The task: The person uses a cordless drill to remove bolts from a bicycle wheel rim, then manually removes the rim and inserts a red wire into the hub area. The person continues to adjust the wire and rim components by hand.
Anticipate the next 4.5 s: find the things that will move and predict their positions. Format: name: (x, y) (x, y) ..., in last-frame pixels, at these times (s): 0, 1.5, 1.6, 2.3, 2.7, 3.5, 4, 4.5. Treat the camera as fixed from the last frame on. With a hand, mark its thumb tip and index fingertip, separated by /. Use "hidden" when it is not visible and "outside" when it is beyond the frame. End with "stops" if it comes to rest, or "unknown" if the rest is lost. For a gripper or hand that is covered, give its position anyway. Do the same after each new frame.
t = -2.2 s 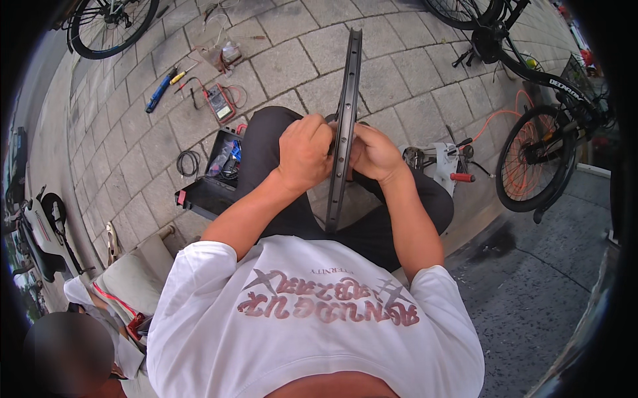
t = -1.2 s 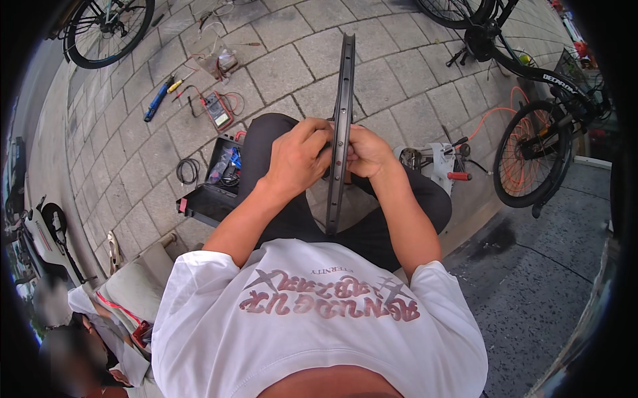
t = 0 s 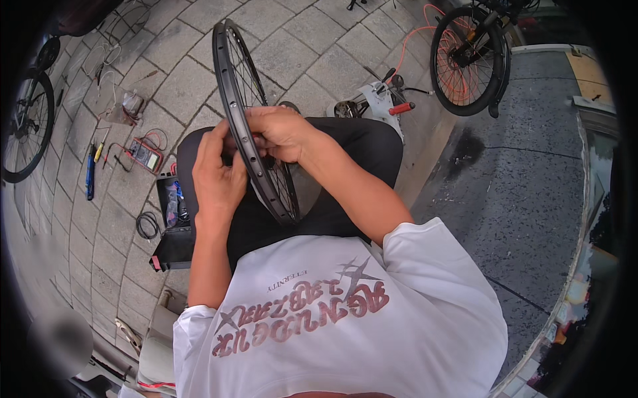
black spoked bicycle wheel without tire: (255, 124) (277, 109) (280, 106) (297, 100) (287, 96) (280, 97) (259, 120) (249, 130)
small red spoke wrench: hidden (318, 99) (322, 95) (342, 114) (322, 111) (297, 113) hidden hidden
small cardboard box of wires and parts: (127, 106) (127, 106) (127, 106) (148, 123) (178, 138) stops
eyeglasses: hidden hidden hidden hidden hidden hidden (133, 121) (156, 123)
left hand: (245, 147)/(238, 128) (178, 104)/(170, 93) (161, 102)/(153, 94) (145, 141)/(144, 138) (176, 152)/(178, 146) (172, 139)/(169, 138) (137, 137)/(140, 134) (159, 133)/(169, 125)
right hand: (237, 119)/(234, 125) (320, 83)/(307, 97) (323, 81)/(311, 96) (338, 95)/(330, 115) (319, 89)/(309, 113) (297, 96)/(289, 110) (258, 91)/(243, 90) (252, 92)/(246, 87)

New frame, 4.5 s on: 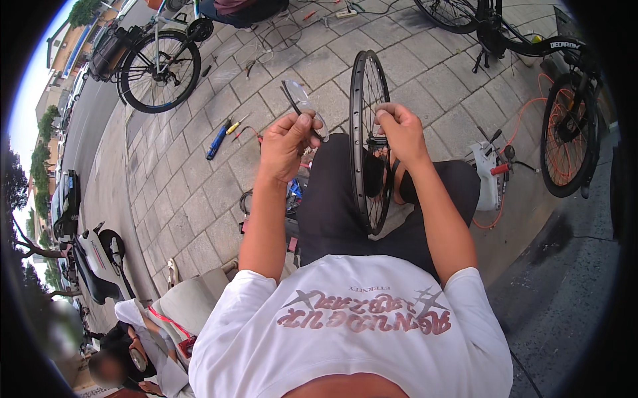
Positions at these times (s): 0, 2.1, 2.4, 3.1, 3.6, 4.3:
black spoked bicycle wheel without tire: (371, 142) (392, 139) (392, 139) (384, 116) (386, 109) (387, 119)

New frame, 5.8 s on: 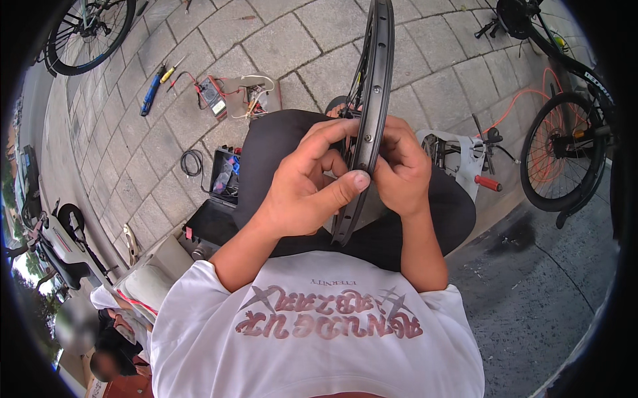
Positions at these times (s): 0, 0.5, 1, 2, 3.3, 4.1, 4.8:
black spoked bicycle wheel without tire: (367, 117) (361, 116) (356, 114) (362, 117) (354, 126) (358, 127) (371, 135)
left hand: (361, 180)/(356, 125) (353, 179)/(349, 125) (348, 176)/(343, 125) (360, 169)/(365, 116) (350, 196)/(347, 142) (355, 189)/(345, 146) (350, 189)/(361, 158)
right hand: (363, 149)/(368, 134) (353, 149)/(370, 117) (348, 148)/(359, 116) (366, 143)/(371, 115) (371, 134)/(355, 119) (375, 146)/(346, 128) (367, 130)/(348, 126)

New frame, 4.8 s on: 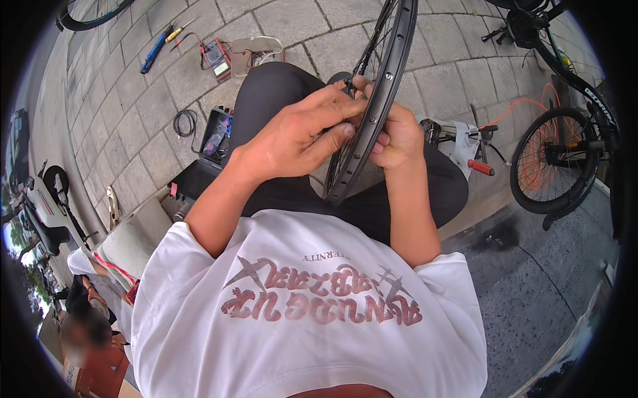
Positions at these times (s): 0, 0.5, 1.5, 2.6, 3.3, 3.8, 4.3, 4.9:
black spoked bicycle wheel without tire: (375, 98) (375, 114) (361, 107) (346, 121) (343, 124) (344, 120) (346, 106) (351, 105)
left hand: (353, 136)/(368, 106) (366, 118)/(369, 103) (351, 116)/(353, 98) (356, 106)/(341, 92) (348, 102)/(344, 85) (353, 104)/(338, 88) (360, 99)/(336, 97) (353, 112)/(344, 95)
right hand: (374, 89)/(355, 84) (384, 87)/(375, 96) (359, 85)/(357, 90) (375, 79)/(358, 77) (354, 70)/(351, 76) (351, 70)/(353, 78) (371, 84)/(350, 86) (356, 78)/(346, 82)

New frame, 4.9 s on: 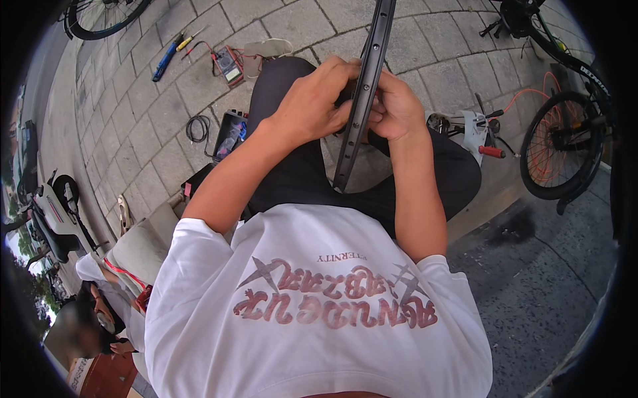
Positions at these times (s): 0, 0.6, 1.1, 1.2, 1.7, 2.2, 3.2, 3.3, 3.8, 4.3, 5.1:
black spoked bicycle wheel without tire: (365, 90) (367, 91) (364, 95) (363, 94) (366, 95) (366, 95) (356, 106) (356, 105) (357, 102) (357, 100) (382, 77)
left hand: (367, 95)/(358, 78) (367, 95)/(356, 85) (362, 93)/(359, 78) (363, 93)/(351, 85) (378, 100)/(352, 93) (375, 100)/(354, 90) (375, 90)/(348, 83) (374, 89)/(349, 83) (373, 91)/(354, 79) (374, 91)/(355, 83) (382, 115)/(383, 85)
right hand: (368, 66)/(359, 70) (386, 70)/(369, 80) (361, 65)/(355, 73) (370, 65)/(360, 76) (380, 68)/(367, 79) (376, 66)/(366, 76) (371, 60)/(368, 74) (370, 59)/(368, 74) (369, 59)/(366, 72) (365, 60)/(362, 73) (409, 79)/(395, 74)

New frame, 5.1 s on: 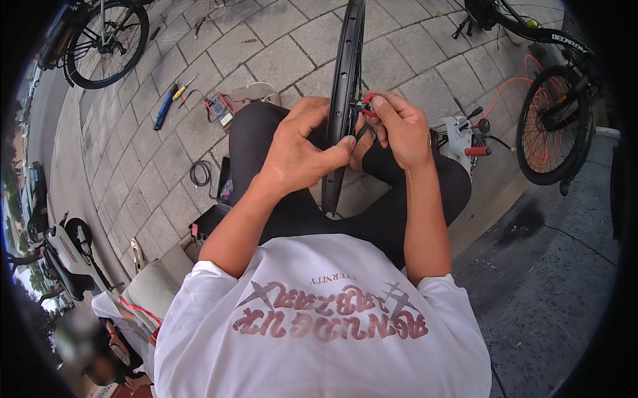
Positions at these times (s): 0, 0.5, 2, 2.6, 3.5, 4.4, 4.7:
black spoked bicycle wheel without tire: (345, 104) (335, 111) (342, 98) (340, 113) (337, 119) (344, 125) (344, 125)
small red spoke wrench: (367, 105) (341, 109) hidden hidden hidden hidden hidden
left hand: (347, 140)/(344, 112) (336, 149)/(332, 117) (353, 161)/(333, 124) (343, 159)/(329, 121) (327, 170)/(324, 141) (332, 146)/(332, 134) (333, 142)/(331, 128)
right hand: (372, 100)/(360, 98) (340, 112)/(330, 106) (357, 120)/(337, 115) (338, 111)/(333, 117) (335, 113)/(324, 122) (348, 112)/(337, 128) (338, 114)/(328, 121)

